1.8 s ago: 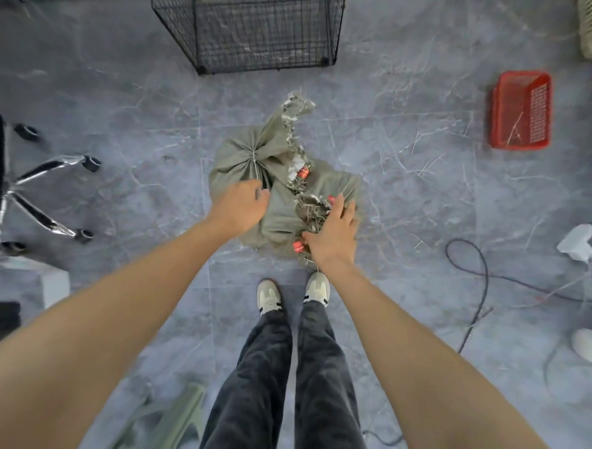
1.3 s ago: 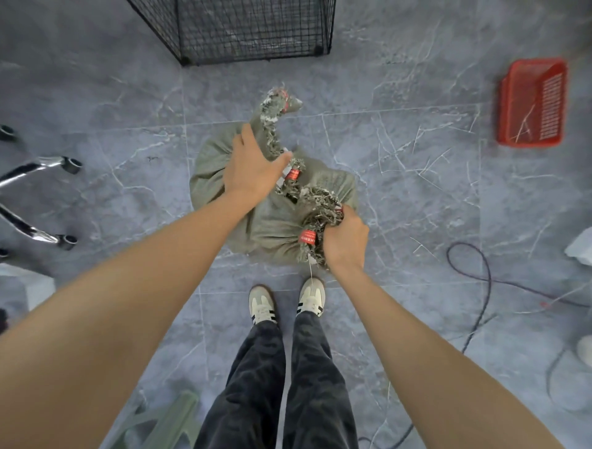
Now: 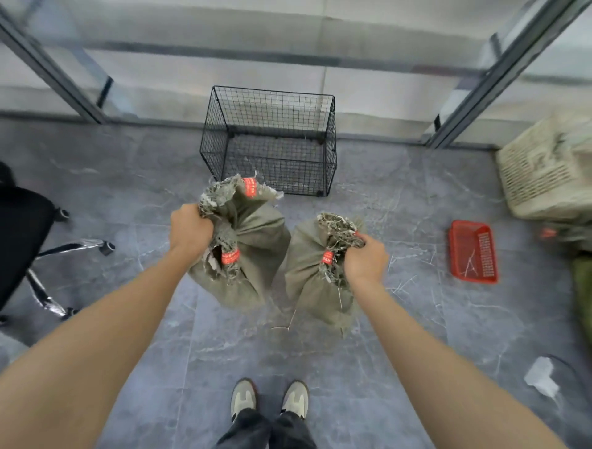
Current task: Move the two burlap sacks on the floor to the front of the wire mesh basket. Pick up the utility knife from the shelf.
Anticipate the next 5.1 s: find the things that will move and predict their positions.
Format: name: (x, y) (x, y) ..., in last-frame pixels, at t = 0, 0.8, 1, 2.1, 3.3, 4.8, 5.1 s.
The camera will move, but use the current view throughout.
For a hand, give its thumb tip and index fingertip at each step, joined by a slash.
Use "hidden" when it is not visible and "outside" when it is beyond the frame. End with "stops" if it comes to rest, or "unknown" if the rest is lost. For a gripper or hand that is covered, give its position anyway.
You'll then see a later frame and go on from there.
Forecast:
large grey-green woven sack: (242, 245) (236, 210) (241, 206) (233, 210) (240, 191) stops
small grey-green woven sack: (321, 273) (282, 172) (279, 168) (283, 178) (270, 119) hidden hidden
left hand: (197, 222)/(202, 226) (203, 145)/(210, 143) (216, 142)/(222, 142) (242, 161)/(236, 155) outside outside outside
right hand: (359, 254)/(347, 241) (322, 153)/(318, 146) (308, 146)/(303, 142) (286, 179)/(300, 175) outside outside outside

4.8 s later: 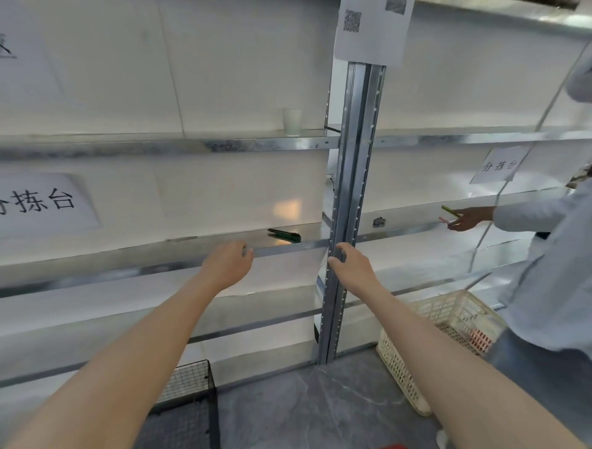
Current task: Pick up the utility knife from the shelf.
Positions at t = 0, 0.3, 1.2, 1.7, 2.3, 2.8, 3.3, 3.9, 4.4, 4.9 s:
green and black utility knife: (285, 235) (285, 235) (285, 235) (279, 233) (268, 224) (253, 219) (248, 214) (220, 212) (162, 233) (108, 272)
left hand: (246, 247)/(242, 261) (251, 216)/(248, 221) (241, 217)/(239, 225) (235, 228)/(231, 235) (228, 220)/(224, 225) (213, 217)/(209, 222) (208, 217)/(203, 222) (174, 228)/(165, 229) (104, 259)/(94, 273) (44, 351)/(20, 370)
right hand: (332, 256)/(335, 243) (321, 223)/(325, 216) (296, 223)/(298, 220) (288, 237)/(287, 235) (270, 229)/(267, 228) (255, 223)/(252, 224) (248, 211)/(252, 220) (223, 219)/(226, 218) (170, 235)/(170, 236) (125, 272)/(128, 275)

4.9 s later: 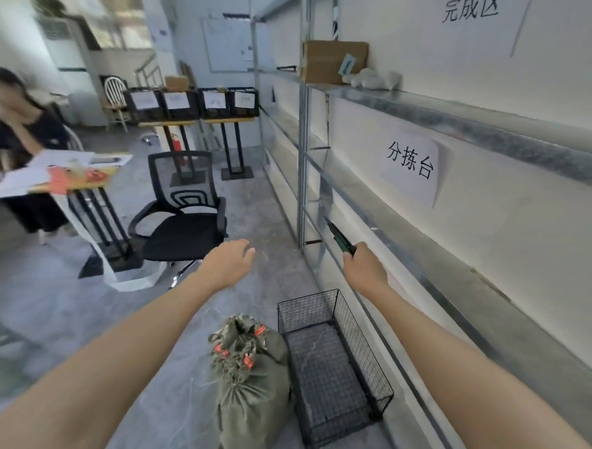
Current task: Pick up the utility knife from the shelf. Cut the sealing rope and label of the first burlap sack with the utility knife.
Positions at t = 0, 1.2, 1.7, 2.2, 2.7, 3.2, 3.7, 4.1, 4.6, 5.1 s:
green and black utility knife: (342, 241) (59, 232) (52, 212) (107, 190) (161, 203) (161, 249) (163, 318) (178, 358) (203, 390) (222, 388)
left hand: (252, 247)/(248, 246) outside outside (9, 195)/(6, 206) (97, 190)/(108, 190) (139, 218)/(149, 220) (142, 275)/(144, 278) (162, 310)/(157, 310) (185, 364)/(181, 366) (220, 379)/(231, 375)
right hand: (348, 251)/(352, 257) (45, 241)/(63, 237) (41, 220)/(57, 218) (97, 193)/(111, 190) (148, 205)/(161, 209) (150, 257)/(158, 264) (149, 324)/(163, 335) (168, 358)/(178, 375) (195, 390)/(197, 397) (224, 382)/(227, 382)

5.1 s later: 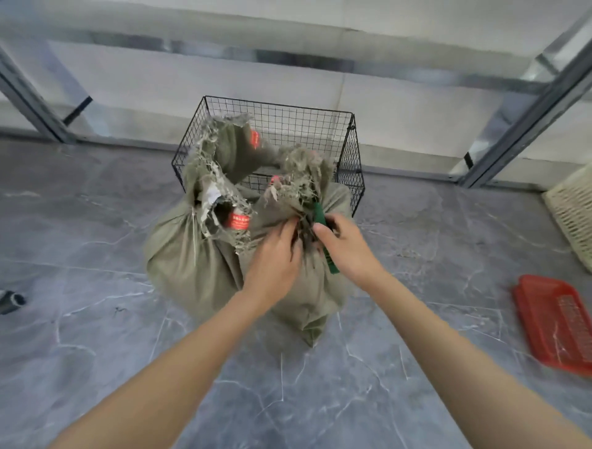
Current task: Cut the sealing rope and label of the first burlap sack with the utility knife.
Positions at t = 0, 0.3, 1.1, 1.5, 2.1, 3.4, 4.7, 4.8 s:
small grey-green woven sack: (305, 259) (297, 270) (299, 274) (300, 278) stops
green and black utility knife: (323, 231) (320, 215) (318, 224) (333, 253) (335, 267) (333, 278) (322, 290) (323, 290)
white zip tie: hidden (317, 242) (301, 244) (315, 248) (312, 254) (313, 243) (319, 241) (320, 241)
left hand: (298, 239)/(297, 219) (307, 227)/(304, 201) (306, 244)/(311, 225) (310, 248)/(308, 229) (306, 246)/(311, 229) (305, 240)/(306, 227) (310, 236)/(305, 259) (312, 236)/(307, 259)
right hand: (316, 223)/(313, 224) (315, 209)/(309, 206) (318, 219)/(309, 221) (339, 248)/(324, 260) (332, 270)/(334, 281) (331, 282)/(334, 291) (313, 268)/(308, 277) (314, 268)/(310, 278)

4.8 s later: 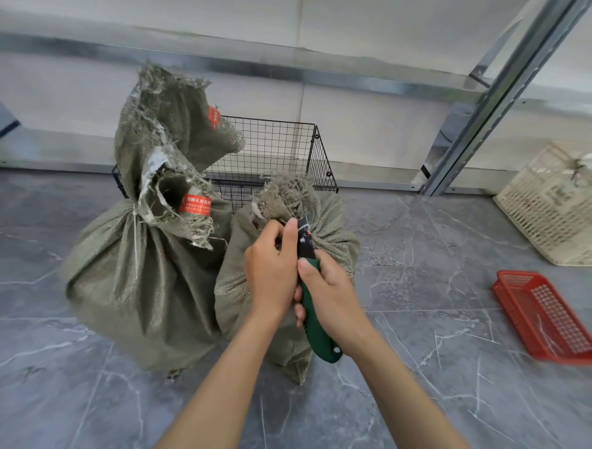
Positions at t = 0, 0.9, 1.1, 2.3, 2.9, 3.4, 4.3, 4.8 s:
small grey-green woven sack: (285, 278) (287, 281) (286, 284) (325, 278) (384, 300) (401, 306) (331, 273) (314, 274)
green and black utility knife: (313, 287) (343, 263) (340, 257) (463, 268) (523, 398) (487, 418) (410, 257) (390, 236)
white zip tie: (302, 227) (311, 233) (315, 235) (420, 209) (509, 351) (509, 384) (487, 387) (487, 387)
left hand: (292, 219)/(288, 249) (294, 210)/(295, 238) (297, 212)/(298, 238) (371, 246)/(353, 239) (468, 317)/(463, 312) (487, 324)/(481, 318) (361, 208)/(360, 193) (338, 219)/(351, 203)
right hand: (298, 259)/(294, 272) (320, 243)/(323, 246) (317, 240)/(318, 235) (447, 238)/(453, 241) (514, 374)/(520, 377) (485, 399)/(492, 399) (393, 231)/(398, 234) (371, 206)/(375, 204)

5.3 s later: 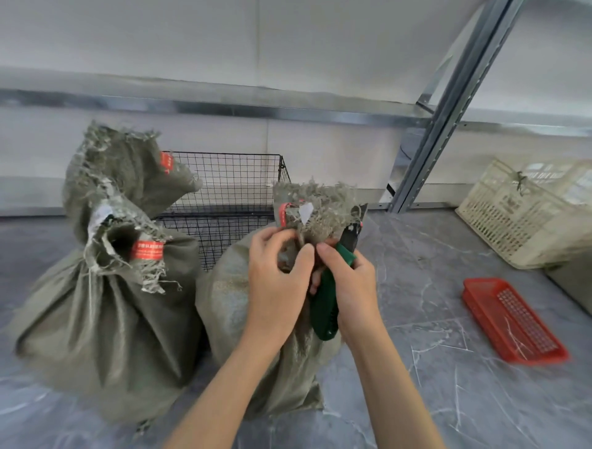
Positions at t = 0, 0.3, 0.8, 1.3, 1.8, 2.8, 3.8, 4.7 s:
small grey-green woven sack: (270, 305) (268, 307) (266, 309) (258, 312) (261, 311) (262, 316) stops
green and black utility knife: (336, 275) (335, 280) (333, 276) (322, 297) (326, 325) (330, 326) (307, 312) (328, 278)
left hand: (309, 240)/(308, 232) (297, 249)/(303, 245) (291, 273)/(303, 275) (278, 257)/(292, 259) (285, 251)/(296, 259) (285, 254)/(300, 247) (275, 256)/(283, 255) (276, 263)/(263, 268)
right hand: (317, 245)/(318, 255) (315, 256)/(306, 274) (299, 259)/(314, 260) (300, 274)/(303, 274) (295, 298)/(296, 301) (299, 294)/(300, 299) (294, 272)/(291, 279) (301, 237)/(309, 252)

